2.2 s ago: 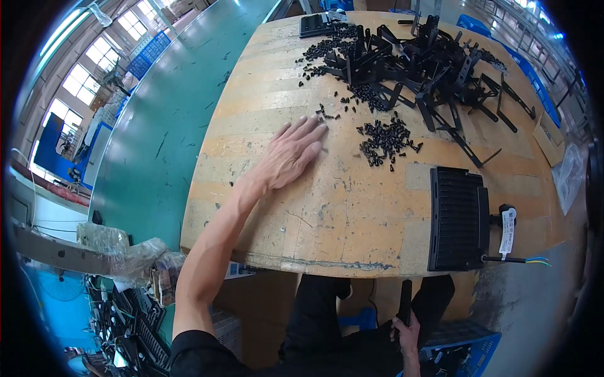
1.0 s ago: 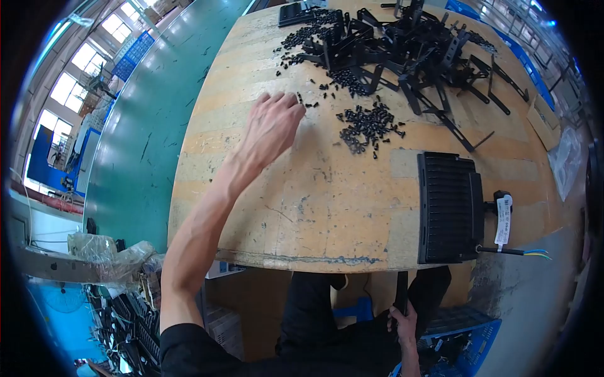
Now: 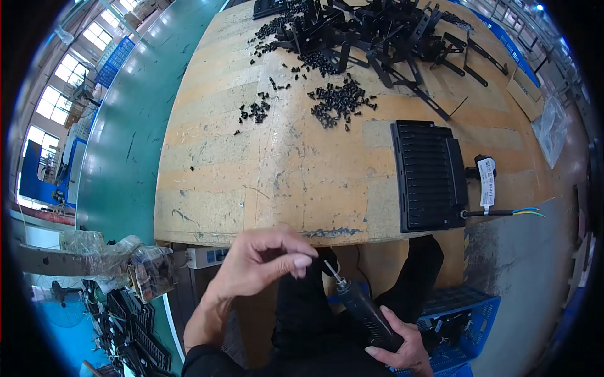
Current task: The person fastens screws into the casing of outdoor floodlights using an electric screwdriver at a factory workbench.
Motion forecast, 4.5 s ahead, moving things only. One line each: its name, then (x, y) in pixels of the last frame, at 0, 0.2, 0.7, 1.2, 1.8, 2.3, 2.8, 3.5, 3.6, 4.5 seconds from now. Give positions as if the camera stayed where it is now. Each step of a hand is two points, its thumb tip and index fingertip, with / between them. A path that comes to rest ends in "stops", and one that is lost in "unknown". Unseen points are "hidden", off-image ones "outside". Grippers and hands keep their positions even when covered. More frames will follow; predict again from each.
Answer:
black electric screwdriver: (368, 316) (356, 316) (352, 308) (358, 307) (409, 301) (432, 296) (431, 300) (422, 296) stops
black U-shaped metal bracket: (397, 177) (397, 177) (397, 177) (397, 177) (397, 177) (393, 186) (397, 184) (400, 159) (400, 159) (385, 177)
small black screw: (319, 257) (312, 268) (306, 255) (315, 254) (400, 233) (437, 228) (437, 230) (421, 224) (422, 224) (429, 230)
left hand: (305, 261)/(313, 255) (303, 273)/(310, 269) (295, 251)/(301, 254) (311, 245)/(320, 252) (307, 164)/(313, 155) (430, 130)/(426, 125) (434, 126)/(429, 121) (433, 219)/(434, 212) (435, 222)/(435, 216) (419, 113)/(425, 105)
right hand: (368, 354)/(382, 307) (362, 346)/(370, 302) (357, 345)/(364, 298) (354, 344)/(363, 300) (392, 338)/(413, 299) (417, 331)/(435, 296) (416, 336)/(433, 300) (406, 336)/(426, 296) stops

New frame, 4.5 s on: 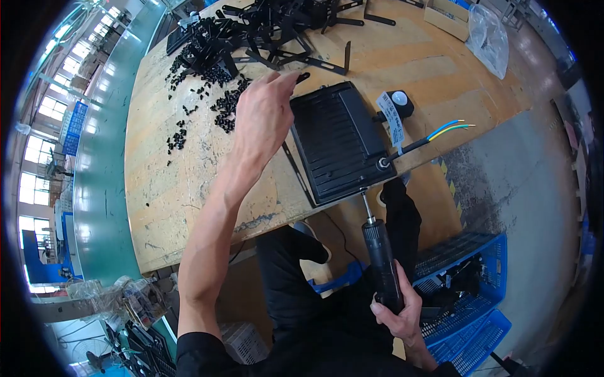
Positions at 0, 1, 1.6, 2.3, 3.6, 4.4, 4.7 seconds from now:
black electric screwdriver: (382, 264) (398, 253) (413, 248) (389, 252) (376, 241) stops
black floodlight with sensor and cable: (339, 142) (346, 142) (343, 150) (301, 138) (308, 136) stops
black U-shaped metal bracket: (289, 156) (305, 162) (319, 151) (340, 136) (350, 132) stops
small black screw: (362, 191) (367, 176) hidden hidden hidden hidden hidden
left hand: (287, 83)/(294, 72) (356, 114)/(361, 95) (345, 131)/(358, 105) (243, 141)/(238, 149) (159, 134)/(162, 125) (147, 200)/(147, 192) (153, 197)/(151, 190)
right hand: (373, 306)/(390, 263) (404, 295)/(400, 254) (419, 292)/(409, 251) (385, 272)/(392, 248) (375, 258)/(383, 238) stops

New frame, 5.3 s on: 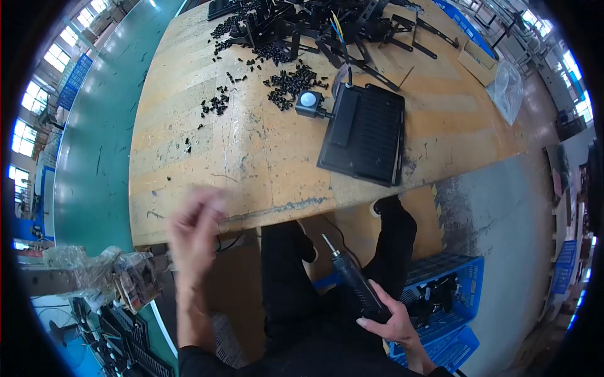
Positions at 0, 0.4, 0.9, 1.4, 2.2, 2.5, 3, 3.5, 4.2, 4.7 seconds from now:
black electric screwdriver: (360, 287) (360, 302) (367, 304) (361, 293) (381, 269) (389, 268) (388, 267) (380, 259) (396, 255) (400, 260)
small black screw: hidden (314, 253) (320, 252) (320, 248) (361, 200) (372, 198) (372, 198) (362, 187) (384, 186) (384, 197)
left hand: (218, 203)/(224, 193) (301, 246)/(318, 255) (309, 242)/(323, 251) (318, 240)/(327, 243) (199, 141)/(201, 138) (229, 115)/(228, 109) (196, 146)/(199, 139) (276, 125)/(280, 119) (357, 157)/(360, 149) (369, 170)/(372, 163)
right hand: (359, 322)/(371, 280) (361, 342)/(371, 295) (367, 339)/(380, 298) (365, 334)/(367, 288) (376, 306)/(387, 267) (383, 305)/(393, 266) (383, 305)/(391, 265) (373, 299)/(383, 260) (388, 295)/(399, 255) (397, 298)/(404, 259)

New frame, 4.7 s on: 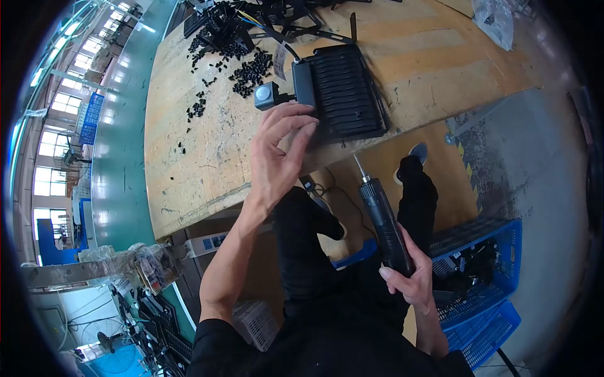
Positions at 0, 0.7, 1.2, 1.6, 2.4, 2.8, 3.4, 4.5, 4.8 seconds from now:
black electric screwdriver: (385, 226) (372, 218) (367, 219) (370, 213) (373, 211) (374, 208) (376, 207) stops
small black screw: (355, 156) (342, 142) (341, 140) (340, 138) (341, 138) (343, 134) stops
left hand: (313, 129)/(315, 122) (324, 136)/(327, 127) (326, 136)/(329, 127) (326, 133)/(330, 125) (315, 108)/(327, 94) (321, 149)/(332, 137) (333, 129)/(337, 120) (364, 69)/(347, 43) (362, 67)/(347, 42)
right hand: (382, 271)/(394, 225) (366, 263)/(381, 219) (356, 266)/(374, 222) (360, 256)/(379, 213) (364, 255)/(381, 213) (367, 251)/(383, 210) (369, 250)/(385, 208) (376, 242)/(393, 198) (374, 240)/(391, 198)

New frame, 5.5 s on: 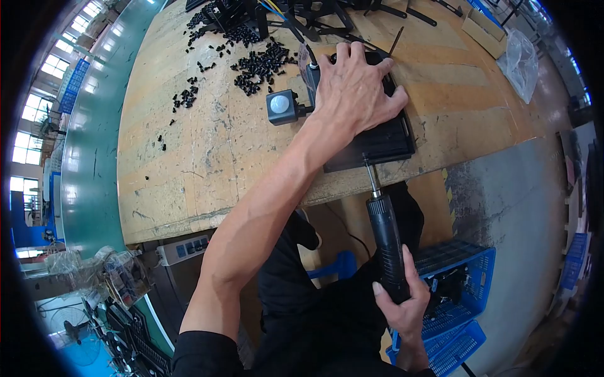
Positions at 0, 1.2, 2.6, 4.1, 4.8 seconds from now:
black electric screwdriver: (388, 246) (406, 273) (363, 271) (382, 265) (380, 265)
black floodlight with sensor and cable: (361, 112) (355, 102) hidden hidden hidden
black floodlight with sensor and cable: (195, 4) (195, 4) (195, 4) outside (348, 133)
black U-shaped metal bracket: (407, 113) (404, 95) hidden hidden hidden
left hand: (398, 90)/(386, 59) (426, 142)/(402, 82) (120, 354)/(103, 348) outside (399, 180)/(399, 168)
right hand: (376, 286)/(404, 246) (399, 312)/(399, 275) (360, 278)/(360, 270) (362, 249)/(362, 249) (375, 284)/(377, 263)

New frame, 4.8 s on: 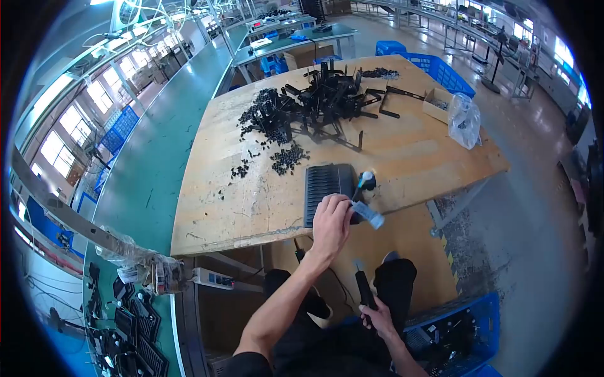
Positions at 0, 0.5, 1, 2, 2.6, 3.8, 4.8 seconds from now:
black electric screwdriver: (365, 294) (364, 291) (367, 294) (386, 284) (381, 196) (302, 290) (294, 289)
left hand: (348, 207)/(346, 201) (337, 136)/(330, 136) (324, 103)/(319, 103) (307, 195)/(301, 200) (313, 196)/(309, 203) (241, 245)/(245, 244) (244, 239)/(255, 243)
right hand: (361, 308)/(364, 295) (360, 302)/(364, 293) (359, 304)/(364, 296) (376, 304)/(389, 286) (365, 218)/(386, 197) (310, 318)/(313, 279) (299, 317)/(298, 281)

